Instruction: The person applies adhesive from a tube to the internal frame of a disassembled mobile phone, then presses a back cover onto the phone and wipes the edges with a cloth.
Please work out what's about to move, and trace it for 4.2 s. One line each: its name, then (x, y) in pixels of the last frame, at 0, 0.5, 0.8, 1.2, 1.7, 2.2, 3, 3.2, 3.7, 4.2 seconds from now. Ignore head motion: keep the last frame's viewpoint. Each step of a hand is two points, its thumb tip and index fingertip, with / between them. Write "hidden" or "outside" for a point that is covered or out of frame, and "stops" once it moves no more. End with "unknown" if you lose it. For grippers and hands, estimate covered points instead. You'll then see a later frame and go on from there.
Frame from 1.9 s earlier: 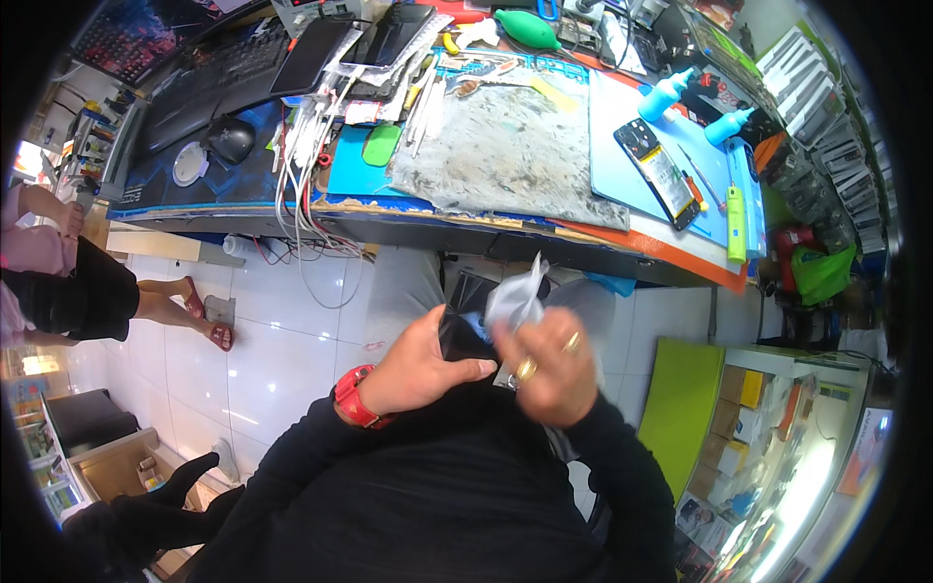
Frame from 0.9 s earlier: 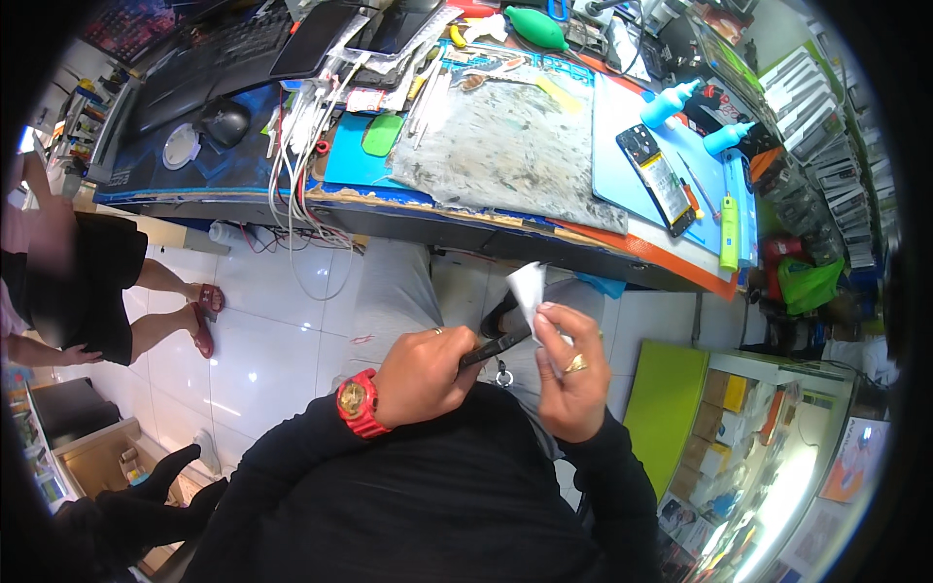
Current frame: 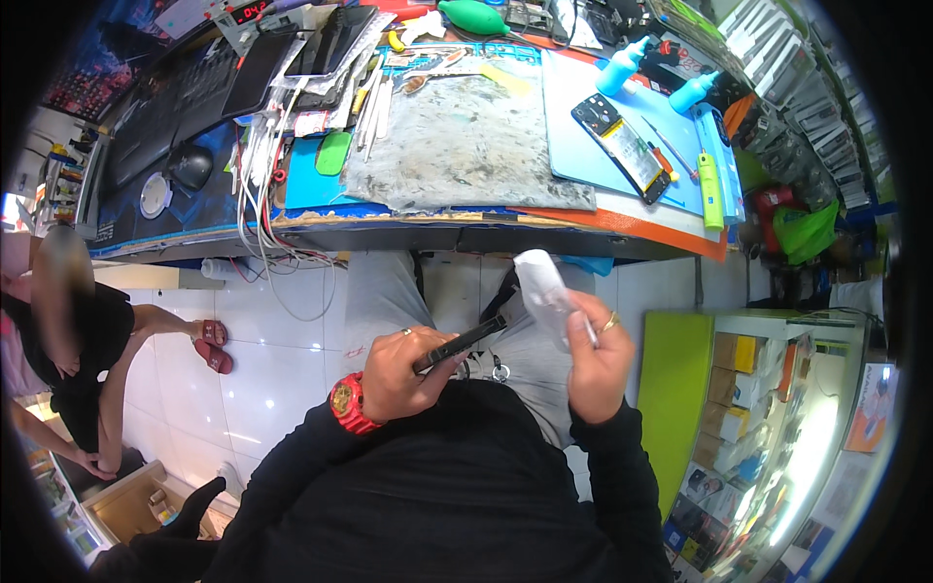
black smartphone: (459, 345) (475, 347) (444, 303) (401, 302) (437, 275) (430, 331) (426, 327) (415, 376) (415, 392) (459, 373)
white wiping cloth: (544, 294) (492, 315) (477, 367) (487, 335) (422, 350) (497, 227) (456, 375) (443, 307) (456, 298) (514, 310)
left hand: (459, 360)/(448, 348) (451, 375)/(449, 350) (392, 302)/(401, 280) (370, 276)/(398, 271) (400, 317)/(429, 293) (428, 311)/(449, 299) (428, 307)/(446, 291) (414, 325)/(437, 302) (424, 353)/(452, 320) (454, 396)/(467, 333)
right hand: (560, 325)/(556, 299) (518, 344)/(519, 321) (502, 335)/(509, 314) (511, 368)/(516, 342) (462, 409)/(428, 391) (522, 287)/(501, 249) (491, 417)/(475, 393) (473, 375)/(448, 345) (489, 380)/(458, 352) (547, 371)/(540, 334)

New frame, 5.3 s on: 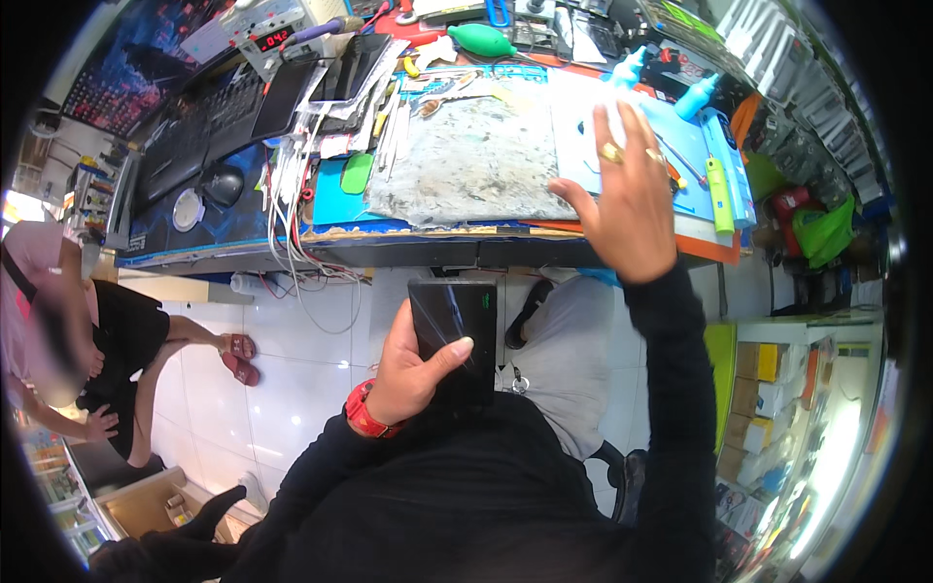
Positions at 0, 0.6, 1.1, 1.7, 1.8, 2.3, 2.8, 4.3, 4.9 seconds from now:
black smartphone: (456, 343) (494, 362) (500, 359) (502, 361) (506, 359) (515, 350) (515, 352) (500, 372) (478, 349)
left hand: (468, 340)/(456, 292) (494, 373)/(484, 337) (475, 353)/(473, 337) (483, 356)/(475, 348) (485, 355)/(479, 343) (487, 349)/(495, 322) (492, 351)/(494, 329) (503, 376)/(497, 355) (469, 332)/(467, 317)
right hand: (578, 172)/(603, 123) (514, 352)/(515, 323) (516, 355)/(523, 333) (517, 360)/(524, 338) (521, 357)/(527, 334) (532, 351)/(539, 331) (527, 357)/(536, 335) (502, 379)/(521, 353) (490, 349)/(497, 315)

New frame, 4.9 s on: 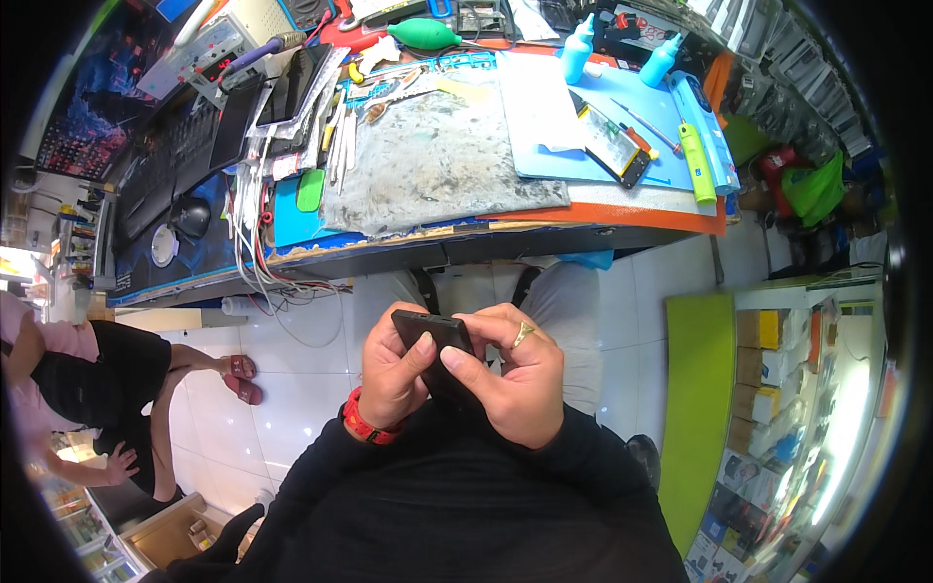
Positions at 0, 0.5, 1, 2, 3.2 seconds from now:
black smartphone: (440, 357) (439, 355) (447, 375) (445, 377) (446, 355)
left hand: (430, 341)/(430, 324) (427, 332)/(428, 320) (410, 309)/(443, 303) (414, 313)/(438, 300) (452, 349)/(428, 329)
right hand: (451, 357)/(454, 321) (446, 345)/(452, 314) (431, 347)/(441, 298) (453, 331)/(447, 304) (473, 347)/(479, 331)

